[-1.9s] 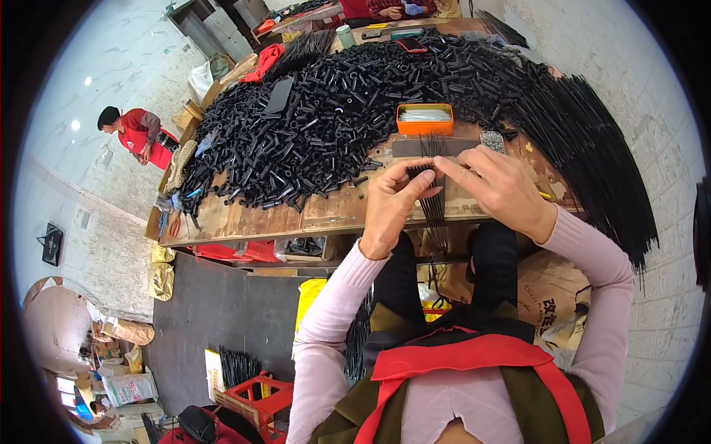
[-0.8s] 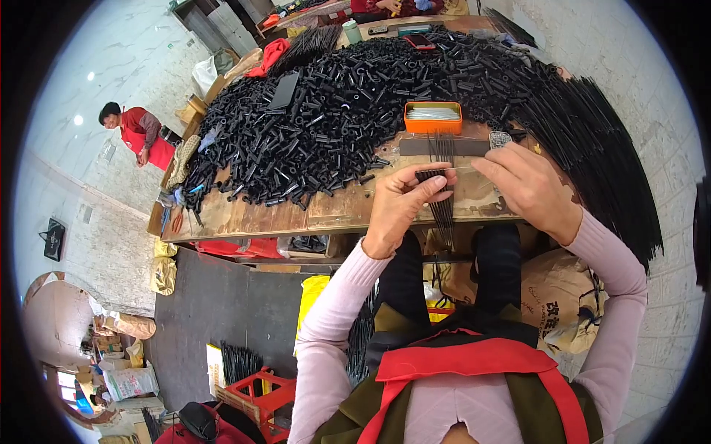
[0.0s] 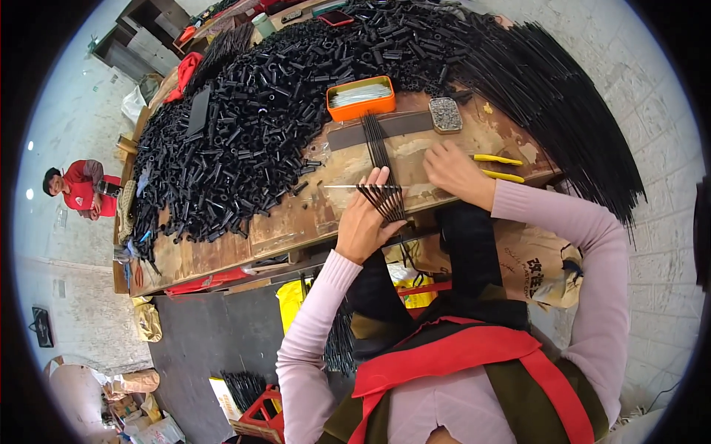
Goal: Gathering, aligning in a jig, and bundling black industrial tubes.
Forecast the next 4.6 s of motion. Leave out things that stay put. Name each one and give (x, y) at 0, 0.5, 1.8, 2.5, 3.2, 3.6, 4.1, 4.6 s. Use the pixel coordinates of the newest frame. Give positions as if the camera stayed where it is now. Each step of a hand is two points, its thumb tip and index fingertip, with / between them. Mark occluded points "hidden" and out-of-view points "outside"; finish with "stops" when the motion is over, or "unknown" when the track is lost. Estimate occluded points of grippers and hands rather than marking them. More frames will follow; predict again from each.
bundle of thin black rods: (380, 166) (386, 164) (380, 161) (381, 161) (380, 159) (379, 158) (380, 158) (393, 224)
thin silver wire: (362, 185) (400, 223) (424, 222) (426, 220) (401, 216) (398, 203) (414, 188) (402, 344)
thin silver wire: hidden hidden (443, 153) (443, 153) (459, 155) (431, 144) (396, 132) (365, 124)
left hand: (400, 224)/(405, 189) (408, 227)/(411, 182) (399, 232)/(410, 182) (400, 231)/(411, 184) (405, 225)/(409, 184) (405, 224)/(409, 184) (406, 223)/(408, 184) (380, 231)/(406, 199)
right hand: (437, 168)/(436, 163) (403, 117)/(391, 112) (397, 113)/(392, 109) (388, 113)/(383, 109) (464, 161)/(467, 151) (441, 159)/(439, 149) (399, 140)/(400, 134) (400, 121)/(384, 116)

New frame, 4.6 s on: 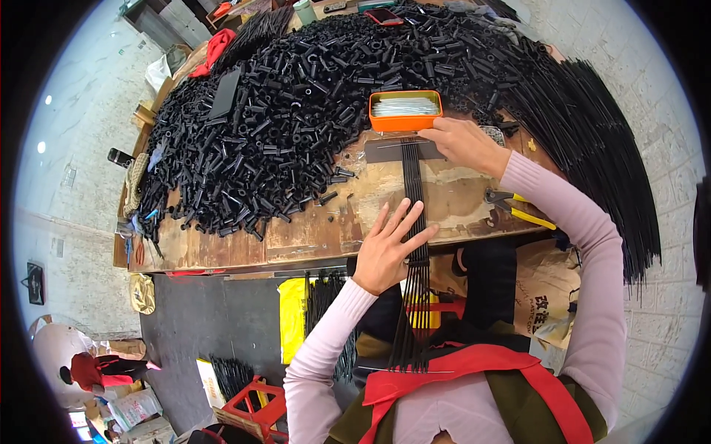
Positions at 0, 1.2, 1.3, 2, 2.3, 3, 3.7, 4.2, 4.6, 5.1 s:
bundle of thin black rods: (418, 250) (419, 254) (418, 254) (418, 254) (421, 252) (437, 182) (573, 150) (464, 225) (459, 278) (448, 234)
thin silver wire: (409, 372) (414, 375) (414, 375) (419, 373) (423, 368) hidden hidden hidden hidden hidden
left hand: (403, 254)/(436, 227) (402, 256)/(436, 227) (402, 256)/(436, 227) (403, 257)/(436, 227) (404, 256)/(437, 226) (409, 179)/(423, 163) (429, 197)/(428, 182) (459, 288)/(460, 262) (427, 336)/(432, 320) (492, 141)/(483, 133)
right hand: (440, 141)/(425, 134) (433, 139)/(427, 135) (432, 138)/(426, 135) (435, 135)/(432, 132) (434, 134)/(427, 128) (420, 234)/(412, 237) (483, 199)/(464, 179) (464, 240)/(449, 245) (450, 301)/(441, 298) (444, 290)/(441, 285)

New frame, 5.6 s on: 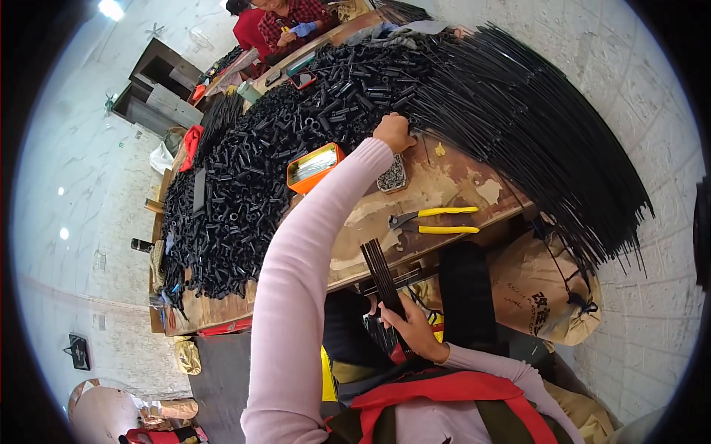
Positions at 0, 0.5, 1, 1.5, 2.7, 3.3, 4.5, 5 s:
bundle of thin black rods: (388, 291) (374, 291) (382, 364) (385, 378) stops
thin silver wire: hidden hidden (357, 309) (360, 322) (359, 320) (359, 319) (359, 321) (356, 324)
thin silver wire: hidden hidden (355, 304) (358, 317) (357, 315) (357, 314) (357, 315) (353, 319)
long black plastic sleeve: hidden (293, 178) (212, 332) (315, 331) (317, 338) (317, 339) (318, 342) (317, 350)
short black plastic hub: hidden hidden (233, 327) (323, 320) (328, 321) (326, 324) (331, 325) (332, 329)
left hand: (413, 144)/(404, 131) (312, 174)/(322, 176) (255, 354)/(261, 336) (320, 325)/(326, 319) (324, 329)/(328, 318) (324, 330)/(325, 316) (327, 333)/(337, 322) (336, 343)/(336, 325)
right hand: (383, 312)/(381, 308) (371, 308)/(367, 306) (363, 347)/(364, 343) (364, 359)/(366, 355) stops

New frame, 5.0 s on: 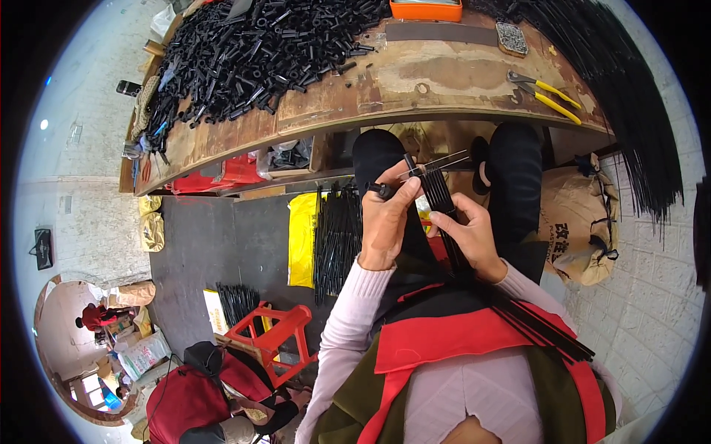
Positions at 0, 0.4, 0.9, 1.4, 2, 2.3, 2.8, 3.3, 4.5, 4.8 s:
long black plastic sleeve: (379, 190) (383, 189) (386, 188) (398, 185) (396, 186) (395, 190) (415, 146) (414, 142) (415, 142) (407, 142)
left hand: (414, 183)/(412, 163) (412, 177)/(414, 160) (418, 181)/(421, 161) (418, 174)/(428, 164) (412, 179)/(427, 172) (420, 186)/(428, 176) (445, 152)/(458, 154) (415, 142)/(420, 140) (416, 151)/(418, 135) (412, 150)/(409, 137)
right hand: (434, 215)/(434, 208) (436, 201)/(433, 194) (440, 203)/(437, 200) (441, 197)/(436, 194) (441, 205)/(434, 196) (442, 203)/(429, 193) (446, 206)/(430, 190) (440, 199)/(427, 183) (441, 196)/(426, 180) (438, 193)/(422, 173)

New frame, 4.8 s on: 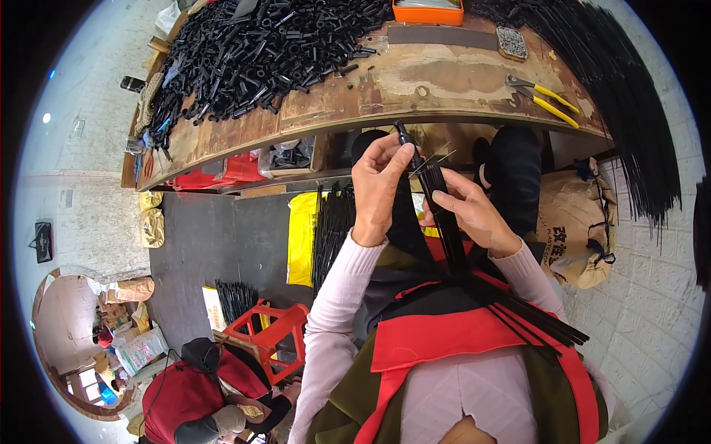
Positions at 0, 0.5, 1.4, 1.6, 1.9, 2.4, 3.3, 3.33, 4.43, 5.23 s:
bundle of thin black rods: (452, 244) (447, 245) (450, 244) (445, 239) (408, 207) (406, 194) (391, 187) (390, 189) (377, 177) (385, 162)
thin silver wire: (434, 163) (425, 166) (428, 165) (428, 160) (425, 169) (413, 158) (406, 156) (405, 156) (423, 155) (425, 139)
thin silver wire: (431, 159) (422, 160) (425, 162) (428, 154) (424, 164) (413, 152) (404, 152) (403, 152) (421, 152) (423, 136)
long black plastic sleeve: (407, 142) (392, 147) (401, 148) (401, 142) (386, 149) (376, 135) (374, 142) (375, 142) (394, 132) (396, 122)
left hand: (411, 150)/(409, 138) (408, 181)/(391, 162) (405, 176)/(397, 141) (409, 180)/(406, 158) (398, 186)/(385, 162) (386, 170)/(387, 146) (391, 174)/(392, 148) (390, 175)/(392, 149) (409, 172)/(398, 161) (427, 163)/(418, 149)
right hand: (436, 192)/(421, 173) (427, 197)/(411, 183) (430, 199)/(411, 186) (429, 190)/(413, 175) (419, 200)/(411, 175) (412, 186)/(405, 179) (413, 184)/(410, 179) (413, 185)/(409, 180) (415, 187)/(413, 178) (420, 174)/(425, 169)

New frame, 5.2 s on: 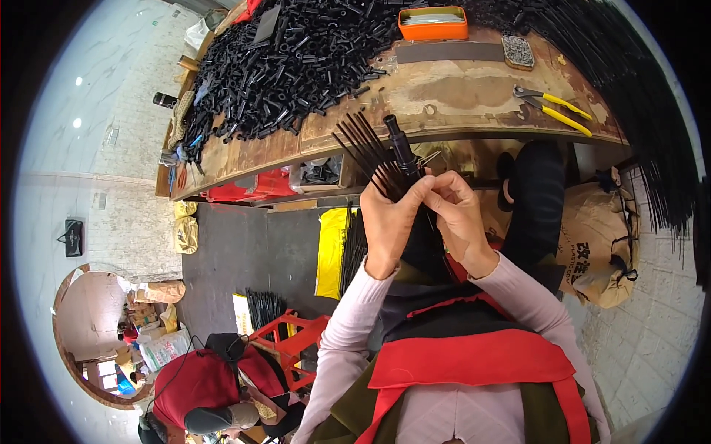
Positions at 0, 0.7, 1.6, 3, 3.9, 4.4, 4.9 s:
bundle of thin black rods: (391, 183) (391, 186) (400, 178) (445, 177) (436, 202) stops
yellow-handled pliers: (552, 108) (552, 108) (552, 108) (547, 105) (501, 220) stops
thin silver wire: (429, 160) hidden (432, 173) hidden (461, 202) (461, 198) (464, 204)
long black plastic sleeve: (400, 144) (402, 148) (408, 151) (453, 151) (441, 172) (449, 171) (448, 178)
left hand: (430, 183)/(422, 170) (427, 183)/(423, 173) (435, 185)/(438, 169) (465, 181)/(473, 186) (467, 213)/(478, 196) (468, 210)/(476, 188) (469, 218)/(478, 193)
right hand: (425, 194)/(429, 189) (432, 190)/(429, 181) (435, 199)/(436, 194) (546, 119)/(550, 102) (515, 237)/(493, 201) (512, 231)/(487, 193) (513, 218)/(493, 181)

